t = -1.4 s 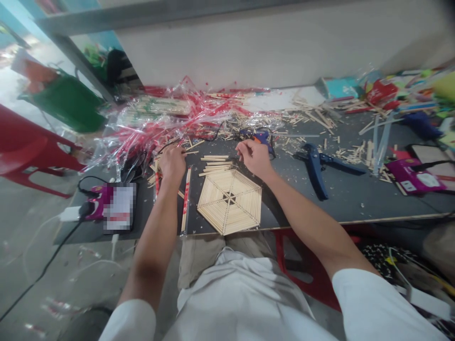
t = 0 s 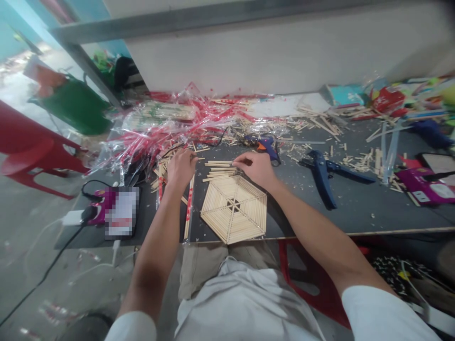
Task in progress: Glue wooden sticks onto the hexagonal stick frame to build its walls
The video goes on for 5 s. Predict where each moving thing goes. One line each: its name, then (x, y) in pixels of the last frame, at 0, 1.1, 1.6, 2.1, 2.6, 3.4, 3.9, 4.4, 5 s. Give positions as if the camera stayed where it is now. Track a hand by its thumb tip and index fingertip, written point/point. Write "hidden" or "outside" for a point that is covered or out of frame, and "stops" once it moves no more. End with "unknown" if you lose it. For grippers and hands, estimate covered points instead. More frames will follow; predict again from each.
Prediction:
pair of long wooden chopsticks: (189, 207) (180, 163) (196, 157) (222, 165) (226, 148) (223, 158) (207, 152) stops
red and clear chopstick wrapper: (189, 207) (182, 169) (193, 163) (208, 172) hidden hidden hidden hidden hidden
left hand: (195, 159)/(195, 158) (179, 155)/(181, 157) (195, 166)/(199, 166) (209, 173)/(210, 171) (130, 124)/(127, 123) (213, 160)/(213, 165) (201, 156)/(203, 160) stops
right hand: (234, 163)/(233, 164) (237, 158)/(233, 161) (233, 162)/(231, 162) (242, 151)/(242, 156) (269, 132)/(265, 139) (245, 146)/(246, 150) (231, 169)/(233, 166) (240, 155)/(238, 161) (235, 161)/(238, 160)

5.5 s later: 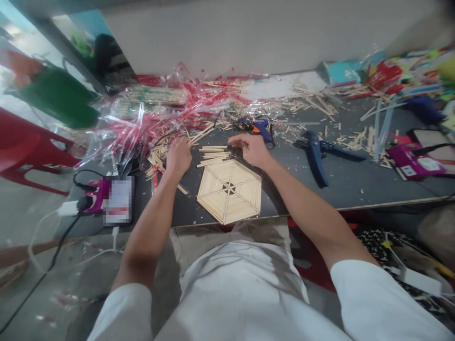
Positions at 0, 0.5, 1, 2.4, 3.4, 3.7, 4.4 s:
left hand: (190, 145)/(192, 144) (220, 162)/(220, 150) (215, 156)/(214, 152) (216, 151)/(217, 150) (212, 148)/(220, 147) (210, 146)/(214, 146) (217, 150)/(222, 146)
right hand: (236, 145)/(228, 146) (237, 148)/(228, 148) (232, 148)/(226, 150) (229, 143)/(222, 144) (225, 149)/(221, 148) (227, 146)/(223, 145) (224, 149)/(222, 147)

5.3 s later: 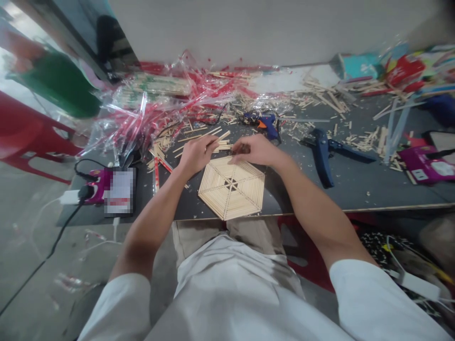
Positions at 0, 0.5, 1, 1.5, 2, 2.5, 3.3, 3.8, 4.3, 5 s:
blue hot glue gun: (265, 121) (265, 121) (265, 121) (266, 120) (266, 112) (265, 112) (248, 121) (250, 136) stops
short wooden stick: (222, 136) (222, 138) (222, 136) hidden hidden hidden (204, 125) (209, 131) (214, 134) (215, 134)
left hand: (217, 144)/(218, 142) (217, 145)/(219, 143) (216, 144)/(219, 141) (233, 166)/(235, 155) (237, 170)/(235, 153) (225, 160)/(220, 152) (204, 132)/(207, 131) (211, 136)/(210, 132) (214, 140)/(214, 137) (215, 141)/(214, 139)
right hand: (231, 159)/(233, 153) (232, 154)/(233, 156) (233, 149)/(231, 152) (261, 123)/(273, 115) (266, 129)/(270, 119) (257, 129)/(264, 116) (241, 136)/(250, 127) (250, 144)/(258, 144) (248, 145)/(258, 148) (248, 144)/(257, 148)

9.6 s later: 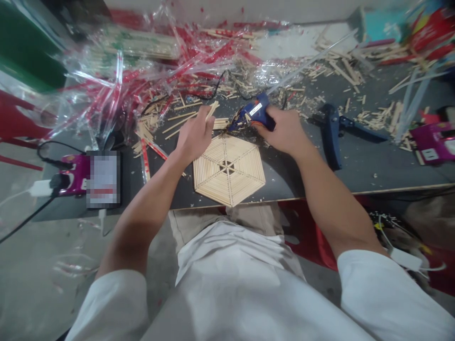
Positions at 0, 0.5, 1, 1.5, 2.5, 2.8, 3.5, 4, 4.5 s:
blue hot glue gun: (254, 112) (258, 108) (256, 109) (254, 112) (258, 110) (259, 109) (269, 105) (285, 111) (285, 111)
left hand: (216, 116)/(212, 111) (217, 116)/(213, 111) (217, 117)/(213, 112) (216, 117)/(214, 113) (214, 120)/(212, 114) (213, 120)/(212, 115) (213, 119)/(213, 114) (215, 120)/(216, 117) (215, 115)/(215, 123)
right hand: (253, 126)/(257, 121) (245, 132)/(259, 113) (253, 126)/(258, 117) (252, 128)/(257, 120) (257, 126)/(260, 120) (258, 126)/(260, 120) (263, 114)/(268, 107) (230, 137)/(229, 141) (251, 132)/(256, 136)

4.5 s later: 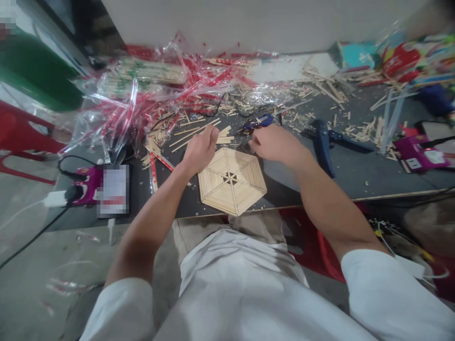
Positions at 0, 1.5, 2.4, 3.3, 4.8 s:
short wooden stick: (213, 134) (235, 125) (238, 124) (229, 138) (227, 139)
left hand: (218, 131)/(217, 138) (221, 131)/(221, 126) (227, 130)/(221, 130) (217, 139)/(221, 138) (218, 142)/(220, 143)
right hand: (251, 145)/(255, 148) (238, 115)/(238, 121) (238, 121)/(238, 123) (227, 139)/(224, 137) (223, 139)/(221, 143)

